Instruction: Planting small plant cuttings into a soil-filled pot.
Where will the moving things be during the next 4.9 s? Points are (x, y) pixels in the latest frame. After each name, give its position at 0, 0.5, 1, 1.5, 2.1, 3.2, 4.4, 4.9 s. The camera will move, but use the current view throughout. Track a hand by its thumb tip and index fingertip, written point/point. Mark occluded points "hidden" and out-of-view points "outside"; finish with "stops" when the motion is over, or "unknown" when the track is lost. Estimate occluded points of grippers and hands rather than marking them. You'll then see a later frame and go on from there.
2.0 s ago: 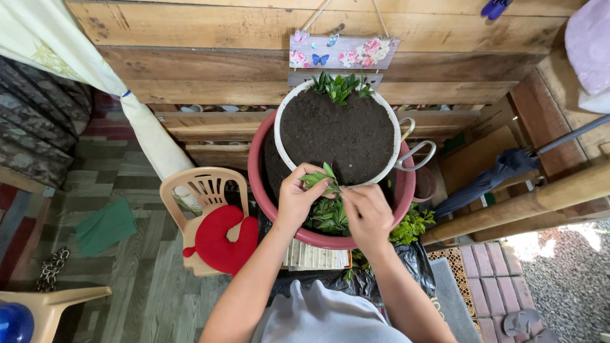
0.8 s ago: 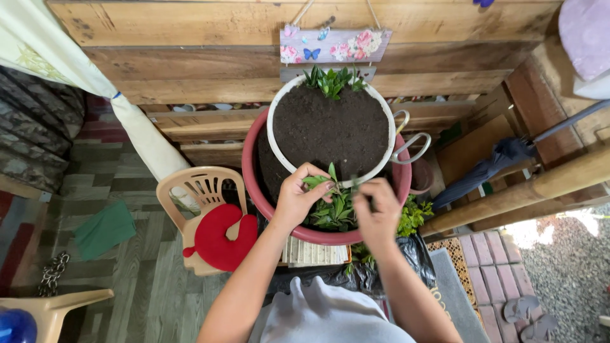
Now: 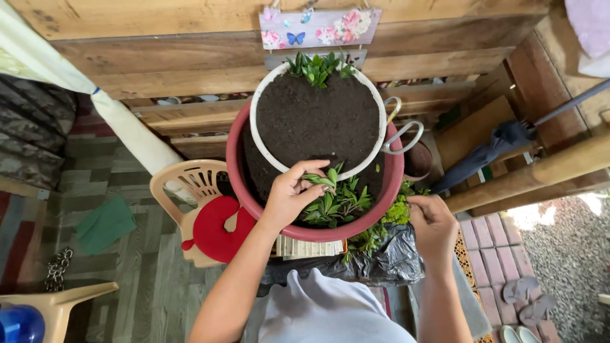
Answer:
green leafy plant cutting: (325, 178) (325, 165) (342, 166) (345, 170) (341, 171) (288, 74) (280, 81) (283, 80)
left hand: (324, 188)/(326, 163) (327, 181)/(325, 148) (329, 186)/(336, 183) (330, 181)/(336, 183) (329, 182)/(335, 168) (332, 173)/(332, 163) stops
right hand: (411, 207)/(408, 200) (334, 181)/(333, 172) (345, 182)/(338, 187) (342, 186)/(341, 174) (334, 184)/(332, 168) (286, 78)/(286, 69) (283, 86)/(279, 76) (323, 116)/(296, 97)

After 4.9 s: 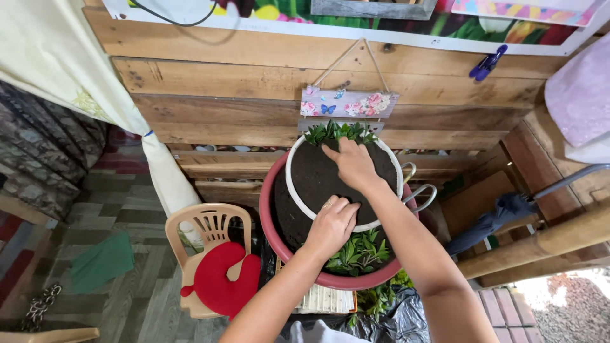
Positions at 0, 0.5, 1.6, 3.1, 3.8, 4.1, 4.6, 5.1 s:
left hand: (354, 215)/(357, 206) (351, 215)/(354, 207) (352, 216)/(356, 207) (343, 248)/(339, 246) (344, 225)/(346, 224) (350, 230)/(355, 220) (350, 231)/(354, 228) (354, 234)/(354, 233)
right hand: (345, 165)/(323, 147) (343, 160)/(325, 146) (349, 167)/(330, 151) (371, 225)/(367, 220) (358, 237)/(361, 223) (367, 226)/(366, 223) (370, 226)/(371, 208) (360, 233)/(362, 221)

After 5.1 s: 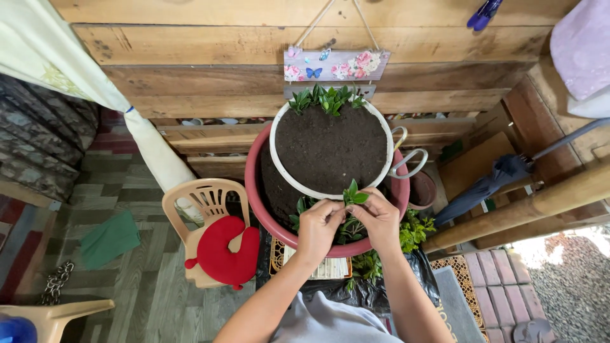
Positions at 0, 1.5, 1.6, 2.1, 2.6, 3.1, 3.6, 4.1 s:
green leafy plant cutting: (354, 195) (314, 105) (314, 104) (315, 102) (316, 104) stops
left hand: (343, 211)/(344, 209) (336, 184)/(335, 184) (336, 185)/(335, 185) (337, 184)/(335, 184) stops
right hand: (350, 209)/(352, 197) (317, 116)/(317, 105) (317, 115)/(317, 104) (316, 116)/(314, 106) (317, 120)/(314, 110) (339, 134)/(321, 129) (346, 134)/(331, 124) (335, 140)/(311, 130)

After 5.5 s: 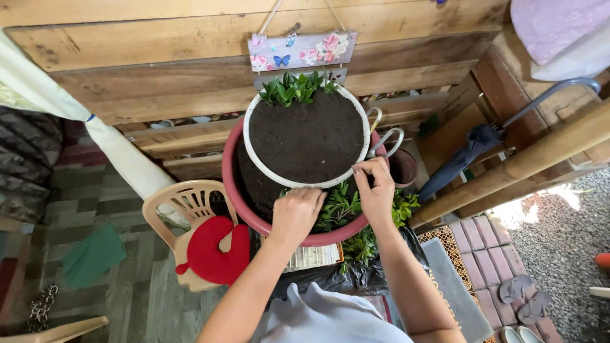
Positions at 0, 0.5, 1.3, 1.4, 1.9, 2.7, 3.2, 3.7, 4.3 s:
green leafy plant cutting: hidden hidden (321, 187) (326, 180) (329, 170) (336, 175) (338, 177) (342, 111) (326, 88)
left hand: (321, 193)/(316, 197) (317, 201)/(319, 197) (311, 193)/(308, 191) (315, 185)/(313, 181) (334, 187)/(329, 177) (331, 189)/(324, 185) (331, 187)/(328, 183) (334, 188)/(330, 175) (332, 186)/(329, 177)
right hand: (356, 169)/(356, 167) (354, 171)/(354, 169) (336, 191)/(333, 183) (333, 191)/(335, 186) (337, 184)/(340, 178) (332, 188)/(335, 170) (335, 185)/(336, 176) (342, 116)/(340, 111) (324, 94)/(327, 84)

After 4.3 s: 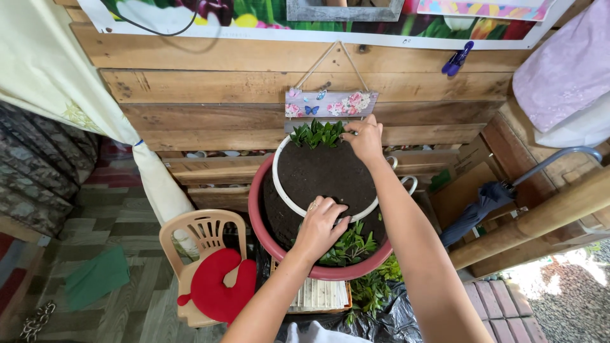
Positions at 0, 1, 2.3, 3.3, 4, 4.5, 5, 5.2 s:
right hand: (342, 138)/(346, 129) (341, 141)/(345, 135) (359, 153)/(344, 146) (362, 152)/(350, 147) (353, 154)/(336, 146) (344, 155)/(326, 146) (354, 157)/(338, 149) (375, 148)/(364, 139)

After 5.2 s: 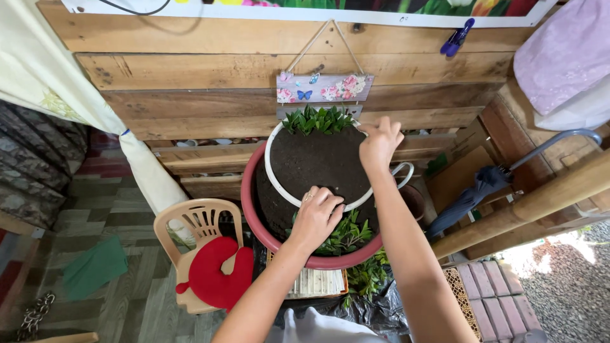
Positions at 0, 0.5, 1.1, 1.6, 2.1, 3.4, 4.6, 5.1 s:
small green plant cutting: hidden hidden hidden hidden (340, 187) (347, 186) (363, 123) (360, 128)
left hand: (341, 207)/(340, 202) (341, 207)/(340, 201) (352, 236)/(337, 221) (334, 221)/(331, 220) (324, 191)/(331, 183) (339, 197)/(333, 193) stops
right hand: (371, 136)/(359, 127) (359, 143)/(346, 134) (363, 188)/(356, 175) (363, 189)/(354, 179) (349, 191)/(346, 187) (342, 194)/(345, 187) (360, 127)/(365, 122) (355, 133)/(357, 125)

